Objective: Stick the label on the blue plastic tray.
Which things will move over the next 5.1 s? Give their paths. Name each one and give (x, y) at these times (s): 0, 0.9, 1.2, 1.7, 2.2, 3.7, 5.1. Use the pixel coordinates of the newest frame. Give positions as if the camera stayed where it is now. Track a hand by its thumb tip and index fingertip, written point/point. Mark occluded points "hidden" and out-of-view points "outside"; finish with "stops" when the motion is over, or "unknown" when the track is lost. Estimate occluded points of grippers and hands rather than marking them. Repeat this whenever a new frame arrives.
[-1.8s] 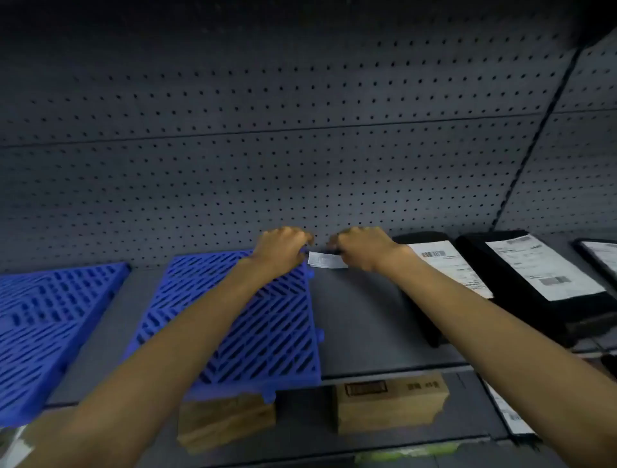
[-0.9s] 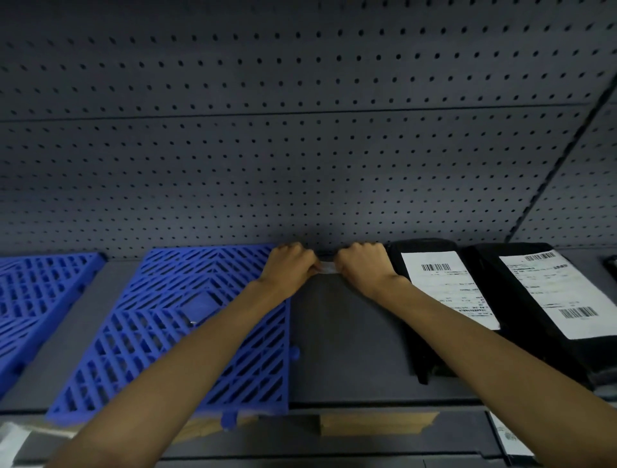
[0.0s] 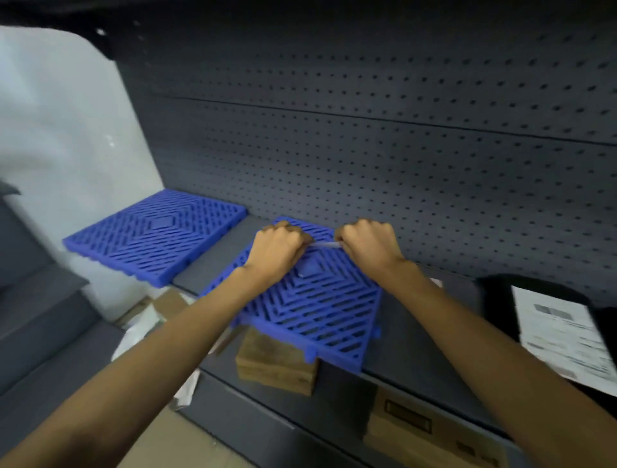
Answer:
white paper label: (326, 244) (101, 246) (103, 253) (118, 256) (111, 252) stops
white paper label: (437, 283) (437, 283) (437, 283) (437, 283) (437, 283) (415, 268) (250, 311)
left hand: (305, 238)/(310, 236) (76, 247)/(91, 243) (81, 261)/(94, 249) (105, 248)/(121, 234) (228, 244)/(243, 236) (397, 256)/(405, 257) (296, 352)/(316, 325)
right hand: (348, 239)/(346, 244) (124, 246)/(115, 246) (117, 260)/(116, 253) (138, 252)/(146, 250) (279, 260)/(283, 257) (445, 267)/(439, 268) (352, 390)/(360, 362)

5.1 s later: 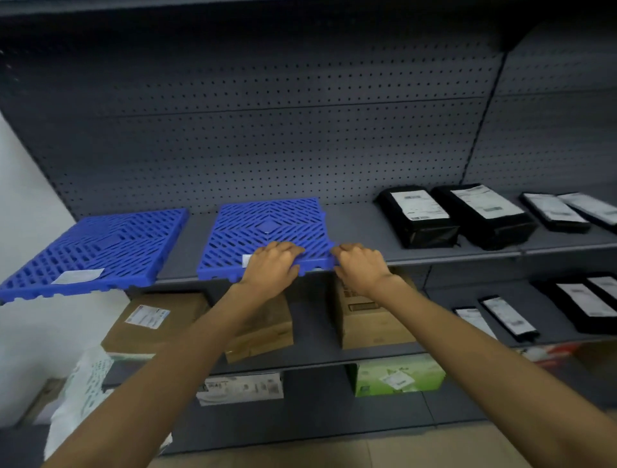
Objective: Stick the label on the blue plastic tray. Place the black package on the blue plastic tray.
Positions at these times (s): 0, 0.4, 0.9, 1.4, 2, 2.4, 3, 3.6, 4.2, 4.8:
white paper label: (249, 261) (262, 259) stops
black package with shipping label: (418, 214) (418, 214) (418, 214) (425, 212) (454, 211) (426, 250) (155, 388) outside (28, 219) (13, 224)
black package with shipping label: (485, 212) (485, 212) (485, 212) (482, 210) (505, 204) (485, 212) (296, 280) (109, 238) (109, 207) (89, 222)
left hand: (297, 263)/(301, 244) (414, 243)/(409, 222) (467, 221)/(439, 203) (456, 223)/(419, 203) (479, 232)/(447, 208) (459, 276)/(423, 254) (237, 408)/outside (47, 314)/outside (59, 239)/(10, 222) (65, 235)/(58, 214)
right hand: (339, 265)/(336, 252) (468, 245)/(463, 226) (487, 226)/(499, 206) (474, 230)/(483, 197) (508, 229)/(504, 194) (484, 251)/(473, 204) (297, 333)/(284, 259) (117, 276)/(121, 222) (111, 229)/(130, 197) (100, 234)/(126, 214)

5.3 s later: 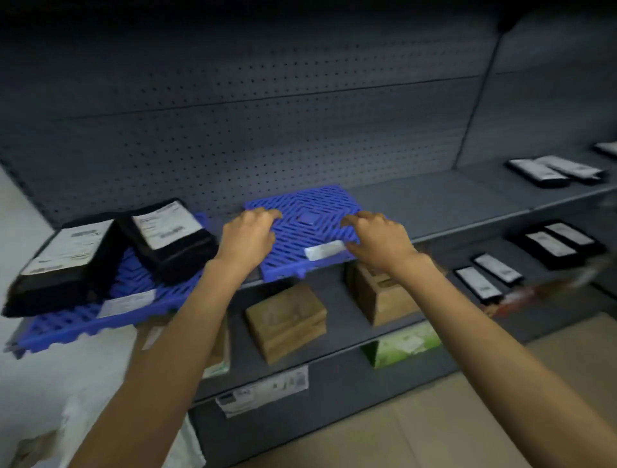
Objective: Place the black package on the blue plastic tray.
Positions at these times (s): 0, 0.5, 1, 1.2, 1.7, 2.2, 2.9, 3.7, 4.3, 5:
left hand: (267, 231)/(278, 211) (545, 254)/(541, 239) outside outside outside outside outside outside outside outside
right hand: (346, 243)/(342, 222) outside outside outside outside outside outside outside outside outside

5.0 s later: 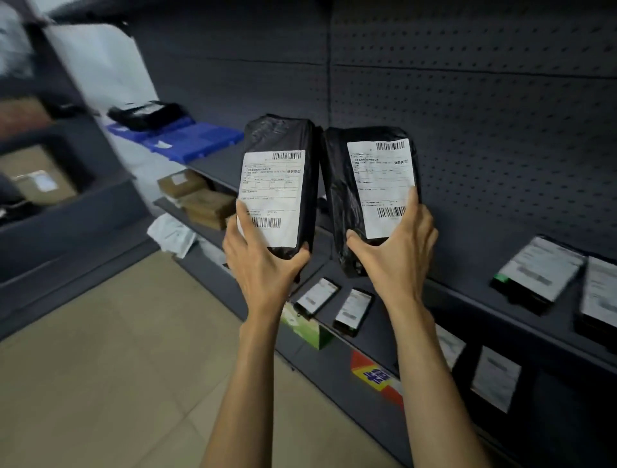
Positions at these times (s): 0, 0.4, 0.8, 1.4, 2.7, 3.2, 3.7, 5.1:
black package with shipping label: (276, 190) (92, 200) (38, 204) (49, 136) (114, 83) (111, 85) (91, 87) hidden
black package with shipping label: (374, 195) (187, 189) (122, 187) (106, 129) (147, 87) (142, 89) (129, 94) hidden
left hand: (307, 243)/(238, 202) (140, 239)/(58, 216) (84, 230)/(12, 223) (82, 158)/(31, 151) (132, 92)/(122, 87) (128, 96)/(124, 93) (107, 107)/(110, 96) (166, 246)/(177, 242)
right hand: (349, 231)/(416, 186) (177, 224)/(226, 179) (120, 217)/(156, 177) (105, 151)/(131, 124) (140, 95)/(160, 89) (134, 98)/(155, 90) (130, 106)/(143, 94) (144, 298)/(162, 299)

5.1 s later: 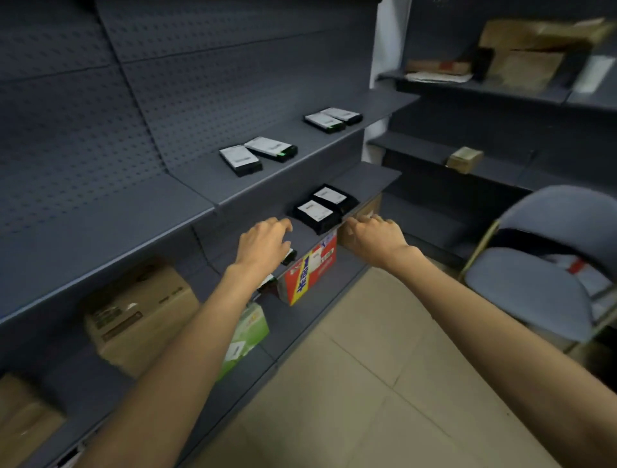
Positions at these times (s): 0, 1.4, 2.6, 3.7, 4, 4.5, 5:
black package with shipping label: (315, 213) (315, 213) (317, 211) (356, 212) (371, 227) (345, 369) outside
black package with shipping label: (333, 198) (333, 198) (333, 196) (358, 189) (354, 194) (300, 256) (81, 375)
left hand: (287, 241)/(288, 228) (368, 185)/(364, 184) (335, 213)/(311, 212) (379, 212)/(358, 215) (394, 221)/(381, 233) (383, 320)/(372, 410) outside
right hand: (351, 238)/(352, 226) (386, 175)/(382, 173) (335, 210)/(339, 191) (378, 202)/(354, 182) (378, 209)/(343, 183) (337, 277)/(273, 231) (158, 397)/(71, 319)

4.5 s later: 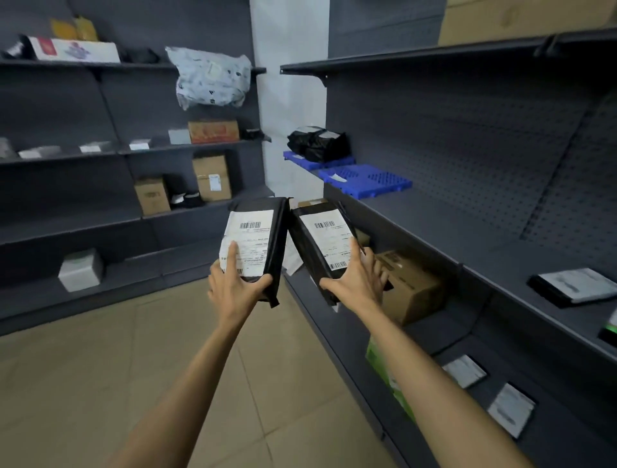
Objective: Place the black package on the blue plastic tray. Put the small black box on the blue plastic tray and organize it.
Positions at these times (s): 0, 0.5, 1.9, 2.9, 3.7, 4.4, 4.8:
black package with shipping label: (253, 244) (237, 194) (292, 108) (310, 118) (292, 113) hidden hidden
black package with shipping label: (326, 244) (293, 191) (316, 106) (315, 119) (305, 117) hidden hidden
left hand: (268, 276)/(232, 242) (248, 211)/(223, 191) (293, 116)/(285, 106) (311, 121)/(313, 116) (311, 130)/(318, 125) (336, 192)/(347, 191) (342, 256)/(359, 257)
right hand: (318, 282)/(354, 237) (284, 213)/(314, 185) (306, 115)/(324, 109) (308, 130)/(322, 119) (314, 145)/(322, 143) (322, 210)/(336, 208) (311, 273)/(325, 284)

